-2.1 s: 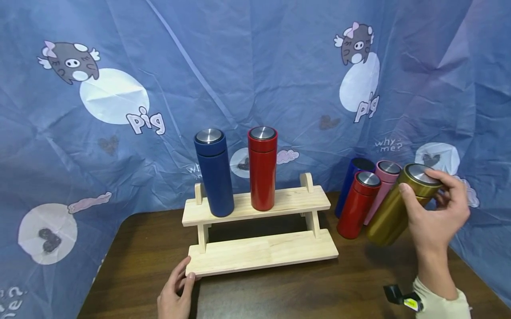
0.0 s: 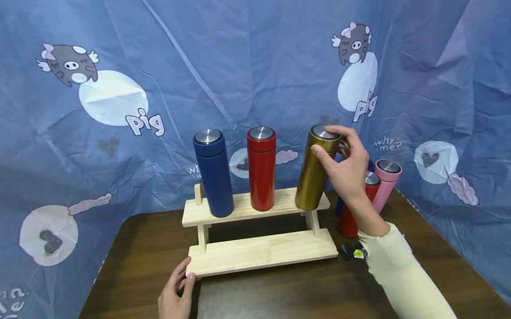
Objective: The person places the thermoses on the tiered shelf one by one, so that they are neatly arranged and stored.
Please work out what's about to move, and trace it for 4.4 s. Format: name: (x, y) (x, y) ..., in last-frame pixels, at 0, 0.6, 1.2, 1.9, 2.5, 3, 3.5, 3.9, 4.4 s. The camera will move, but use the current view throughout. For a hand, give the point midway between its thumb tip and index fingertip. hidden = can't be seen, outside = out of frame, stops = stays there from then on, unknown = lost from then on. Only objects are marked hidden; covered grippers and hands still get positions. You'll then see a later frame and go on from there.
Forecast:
gold thermos: (315, 170) (301, 169) stops
right hand: (315, 139) (299, 138) (297, 136) (303, 137) (326, 154) (343, 173) (352, 178) (363, 177) (359, 182)

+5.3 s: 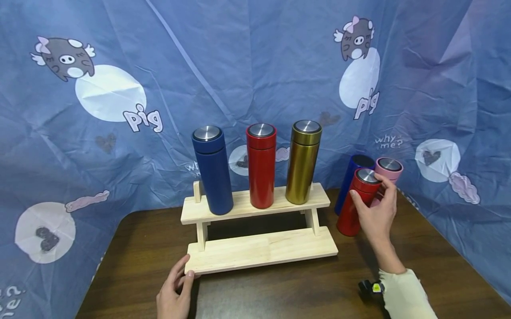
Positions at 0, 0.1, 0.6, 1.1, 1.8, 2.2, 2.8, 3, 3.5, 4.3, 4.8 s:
red thermos: (355, 204) (356, 204) (356, 204) (358, 202) (358, 199) (353, 202) (339, 209) (333, 213) (312, 221) (265, 227) (242, 229)
right hand: (357, 183) (356, 183) (358, 183) (361, 180) (363, 177) (359, 180) (343, 187) (335, 189) (310, 197) (263, 202) (238, 203)

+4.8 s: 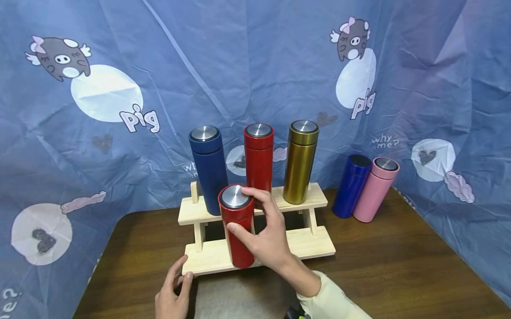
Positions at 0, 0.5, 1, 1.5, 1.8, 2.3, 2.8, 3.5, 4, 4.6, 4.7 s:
red thermos: (240, 229) (222, 229) (212, 230) stops
right hand: (235, 203) (218, 204) (208, 206) (205, 207) (206, 207) (219, 206) (245, 207) (301, 187) (350, 168) (382, 161) (383, 162)

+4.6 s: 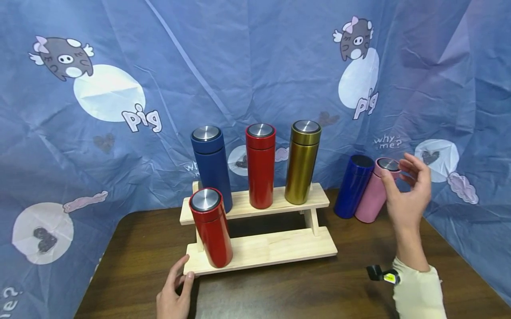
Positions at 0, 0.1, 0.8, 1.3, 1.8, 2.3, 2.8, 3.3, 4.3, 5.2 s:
pink thermos: (376, 191) (376, 191) (376, 191) (374, 191) (374, 191) (376, 191) (377, 192) (379, 193) (375, 190) (317, 207)
right hand: (385, 162) (386, 163) (382, 168) (378, 170) (377, 172) (381, 172) (382, 173) (384, 172) (383, 165) (323, 182)

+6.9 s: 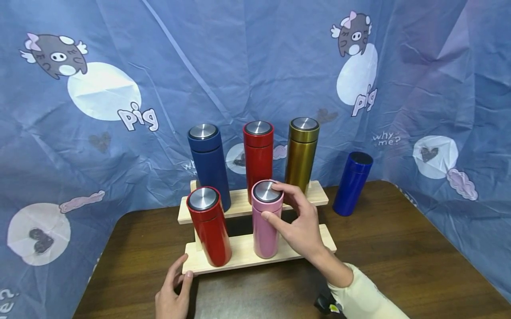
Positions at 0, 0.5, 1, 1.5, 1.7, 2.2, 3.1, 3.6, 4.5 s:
right hand: (265, 198) (265, 196) (264, 197) (266, 197) (271, 195) (303, 185) (348, 167) stops

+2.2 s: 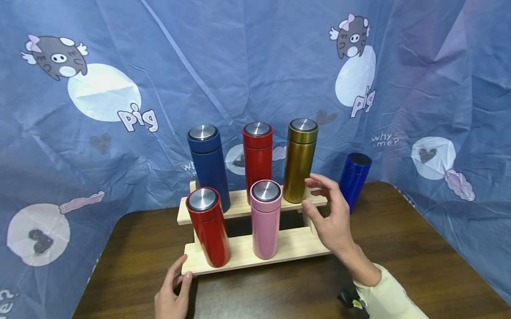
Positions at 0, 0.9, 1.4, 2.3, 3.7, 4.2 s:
right hand: (302, 185) (347, 168) (352, 166) (349, 165) (354, 170) (361, 172)

